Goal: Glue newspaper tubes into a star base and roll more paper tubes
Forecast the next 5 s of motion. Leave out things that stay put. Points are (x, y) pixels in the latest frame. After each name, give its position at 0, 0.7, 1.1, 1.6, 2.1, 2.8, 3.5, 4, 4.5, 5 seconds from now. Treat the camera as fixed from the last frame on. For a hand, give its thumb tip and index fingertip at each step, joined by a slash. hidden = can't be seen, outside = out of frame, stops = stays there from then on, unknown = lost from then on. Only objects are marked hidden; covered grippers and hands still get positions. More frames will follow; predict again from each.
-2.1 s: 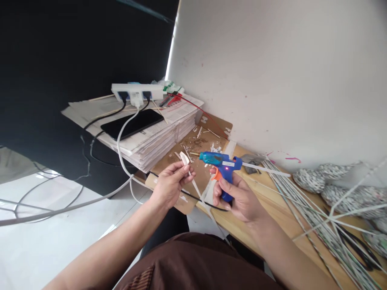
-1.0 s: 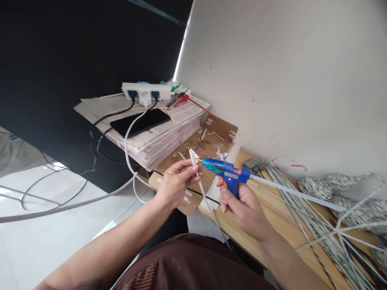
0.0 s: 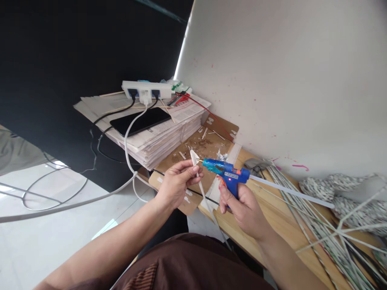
blue hot glue gun: (228, 172) (229, 174) (224, 174) (223, 175) (214, 157) (202, 152) (197, 154) (200, 158) stops
rolled white paper tube: (203, 190) (201, 190) (201, 191) (200, 191) (193, 193) (191, 197) (197, 201) (202, 193) (220, 187) (228, 192)
left hand: (200, 167)/(198, 164) (198, 168)/(196, 164) (197, 169)/(196, 165) (195, 168)/(194, 165) (189, 172)/(186, 168) (189, 178)/(188, 175) (196, 182)/(194, 178) (201, 173)/(198, 170) (214, 172)/(211, 169) (222, 183)/(216, 181)
right hand: (221, 186)/(218, 189) (220, 187)/(217, 189) (217, 186)/(214, 187) (216, 188)/(213, 188) (209, 162)/(206, 169) (198, 164)/(195, 158) (196, 164)/(192, 161) (204, 179)/(203, 184) (223, 193)/(220, 192) (229, 197)/(224, 201)

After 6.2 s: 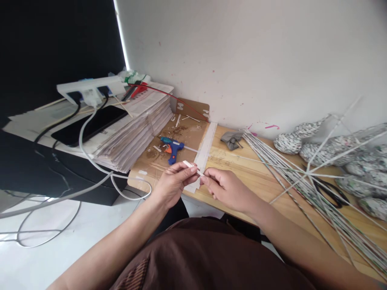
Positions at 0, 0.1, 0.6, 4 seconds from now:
rolled white paper tube: (204, 176) (206, 179) (216, 191) hidden
left hand: (196, 169)/(193, 168) (197, 169)/(195, 168) (202, 171)/(199, 170) (167, 180)/(172, 157)
right hand: (203, 176)/(204, 187) (204, 175)/(206, 189) (209, 180)/(208, 196) (189, 120)/(186, 119)

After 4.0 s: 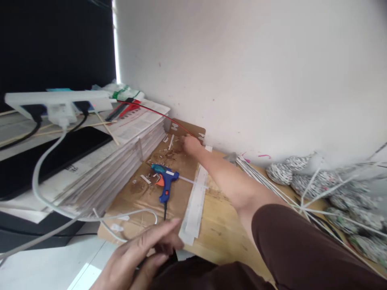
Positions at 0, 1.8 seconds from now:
right hand: (184, 143)/(180, 142) (224, 230)/(222, 232)

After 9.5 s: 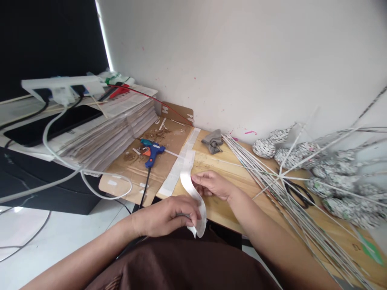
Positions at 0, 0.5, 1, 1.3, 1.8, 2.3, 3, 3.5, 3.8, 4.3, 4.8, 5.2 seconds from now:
long white paper strip: (189, 185) (210, 176) (201, 174) (203, 178) (201, 178) (203, 179) (211, 175) (214, 165) (212, 161) (213, 158) (211, 153) (203, 125)
left hand: (196, 223)/(199, 233) (195, 190)/(196, 198) (213, 157)/(213, 147) (210, 151)/(207, 147) (210, 153)/(209, 152) (208, 152)/(207, 147) (215, 147)/(211, 136) (214, 139)/(210, 144) (213, 140)/(211, 142) (223, 148)/(219, 152) (199, 113)/(201, 117) (163, 88)/(184, 94)
right hand: (192, 177)/(192, 186) (213, 166)/(216, 171) (206, 170)/(211, 176) (219, 148)/(217, 145) (212, 139)/(210, 142) (212, 138)/(212, 140) (231, 145)/(227, 150) (240, 143)/(236, 145) (230, 147)/(228, 150) (226, 147)/(227, 152) (223, 150)/(222, 154) (218, 154)/(217, 158)

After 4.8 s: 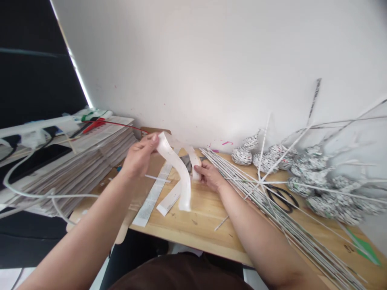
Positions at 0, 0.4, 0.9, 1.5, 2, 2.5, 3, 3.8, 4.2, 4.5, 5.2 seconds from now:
long white paper strip: (181, 171) (166, 146) (157, 172) (143, 203) (154, 198) (144, 215) (171, 215) (169, 211) (168, 210) (165, 214) (165, 216)
left hand: (157, 137)/(163, 139) (116, 121)/(140, 123) (102, 137)/(131, 136) (123, 159)/(127, 150) (140, 171)/(142, 163) (144, 178)/(143, 167) (153, 211)/(160, 211) (168, 183)/(172, 181) (166, 176)/(168, 177) (169, 180)/(173, 181) (169, 180)/(172, 181)
right hand: (195, 165)/(197, 169) (190, 171)/(192, 174) (178, 207)/(168, 216) (163, 253)/(158, 256) (166, 190)/(174, 187) (147, 227)/(154, 229) (185, 174)/(188, 183) (175, 180)/(177, 190) (187, 168)/(186, 163) (183, 163)/(188, 157) (197, 155)/(199, 159)

